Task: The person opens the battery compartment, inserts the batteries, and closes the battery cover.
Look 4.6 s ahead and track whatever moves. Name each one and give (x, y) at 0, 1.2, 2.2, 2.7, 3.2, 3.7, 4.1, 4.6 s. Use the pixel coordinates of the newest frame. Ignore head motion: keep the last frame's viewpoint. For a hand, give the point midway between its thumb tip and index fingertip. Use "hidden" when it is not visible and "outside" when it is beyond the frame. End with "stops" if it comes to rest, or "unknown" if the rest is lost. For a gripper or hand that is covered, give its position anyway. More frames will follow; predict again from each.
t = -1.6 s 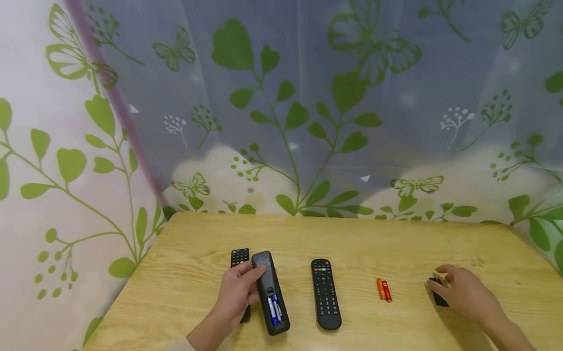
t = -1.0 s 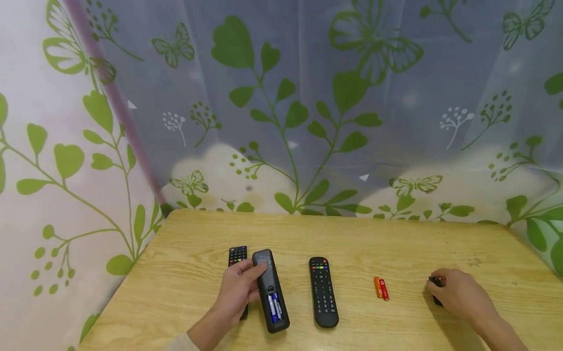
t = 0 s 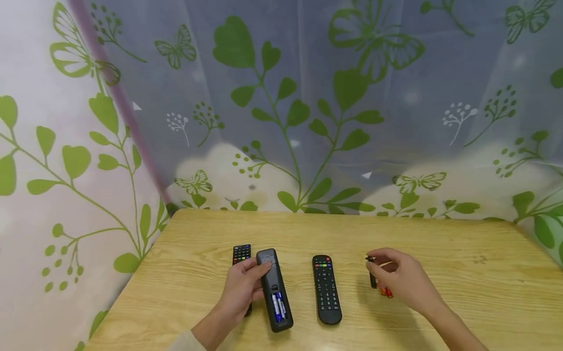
black remote with white buttons: (274, 290) (277, 290) (278, 293) (277, 293) (277, 284) (280, 278) (278, 273) (281, 277)
small black battery cover: (373, 273) (281, 305) (282, 311) (281, 311) (280, 296) hidden hidden hidden
right hand: (361, 254) (273, 284) (277, 285) (280, 288) (276, 281) (278, 274) (279, 270) (286, 272)

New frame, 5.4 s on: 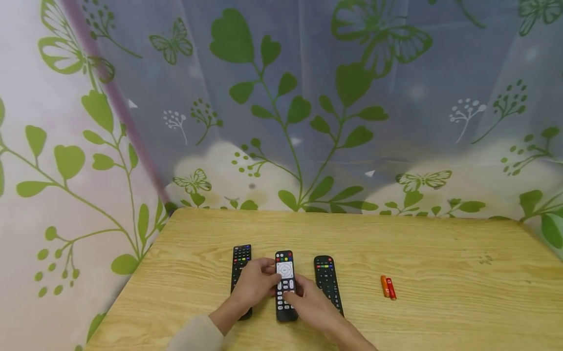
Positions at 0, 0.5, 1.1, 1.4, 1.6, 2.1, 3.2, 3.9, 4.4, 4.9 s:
long black remote: (241, 281) (241, 281) (241, 281) (241, 281) (241, 281) (241, 282) (245, 276) (249, 276) stops
left hand: (280, 265) (282, 271) (246, 246) (230, 251) (229, 255) (234, 263) (237, 255) (240, 254) (243, 249) (246, 249)
right hand: (283, 277) (284, 276) (276, 263) (254, 265) (248, 266) (249, 269) (255, 264) stops

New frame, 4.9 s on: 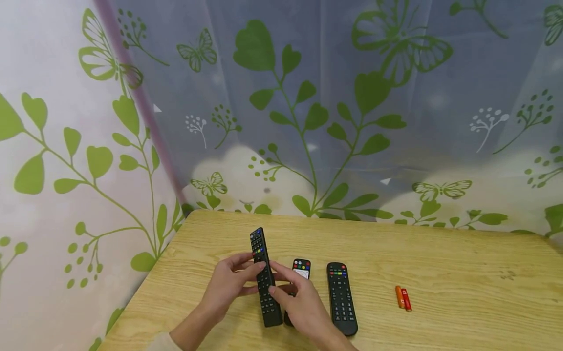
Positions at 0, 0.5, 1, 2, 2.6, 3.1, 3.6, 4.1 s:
long black remote: (266, 277) (265, 281) (262, 281) (255, 278) (257, 280) (256, 281) (254, 283) (256, 286)
right hand: (269, 268) (266, 273) (267, 276) (262, 288) (262, 291) (261, 292) (256, 298) (258, 301)

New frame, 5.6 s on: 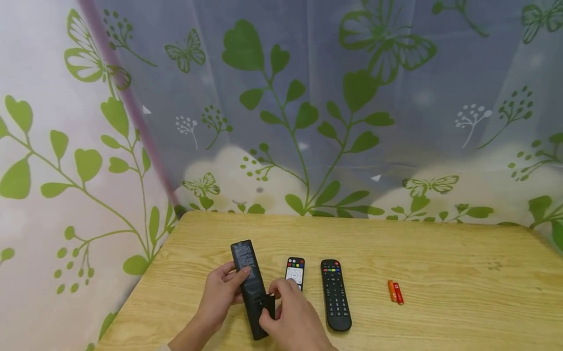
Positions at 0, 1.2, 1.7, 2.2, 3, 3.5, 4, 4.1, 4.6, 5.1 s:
black battery cover with tabs: (270, 307) (425, 273) (440, 285) (445, 292) stops
red battery: (398, 292) (398, 292) (398, 292) (398, 292) (399, 290) (402, 287) (363, 285) (343, 290) (268, 317) (262, 316)
right hand: (265, 296) (411, 266) (427, 280) (418, 273) (395, 296) (398, 293) (362, 291) (344, 296) (274, 321) (269, 322)

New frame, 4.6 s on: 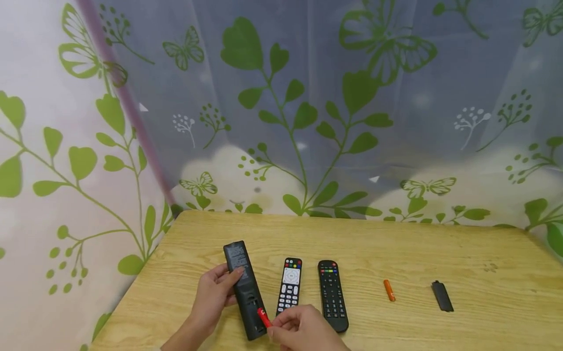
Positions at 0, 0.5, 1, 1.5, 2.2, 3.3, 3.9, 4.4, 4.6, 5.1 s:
red battery: (265, 319) (260, 318) (257, 318) (255, 318) (252, 314) (251, 309) (254, 309) (250, 311) stops
right hand: (271, 322) (266, 323) (261, 325) (261, 326) (256, 318) (259, 314) (260, 312) (299, 291) (342, 270) (381, 269)

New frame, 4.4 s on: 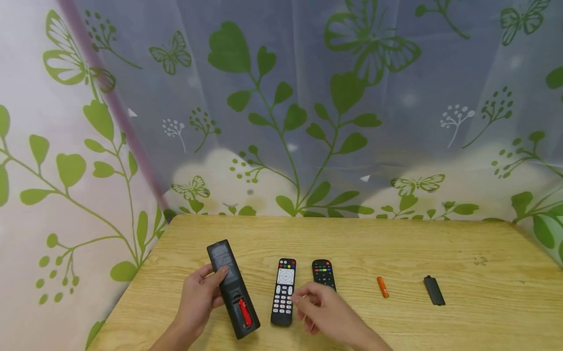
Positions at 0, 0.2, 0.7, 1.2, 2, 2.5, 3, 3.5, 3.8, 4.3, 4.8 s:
long black remote: (233, 289) (232, 291) (233, 293) (234, 293) (236, 294) (236, 295) (235, 297) (235, 297) (234, 295) (236, 299) (234, 300)
red battery: (245, 313) (244, 315) (245, 317) (246, 318) (248, 319) (248, 325) (249, 326) (250, 327) (249, 325) (249, 330) (248, 331)
orange battery: (383, 287) (383, 287) (383, 287) (383, 281) (290, 280) (239, 313) (240, 322) (242, 325) (241, 323) (241, 330) (239, 331)
right hand: (293, 292) (336, 269) (374, 266) (374, 279) (289, 266) (239, 298) (238, 308) (240, 302) (241, 293) (235, 308) (234, 306)

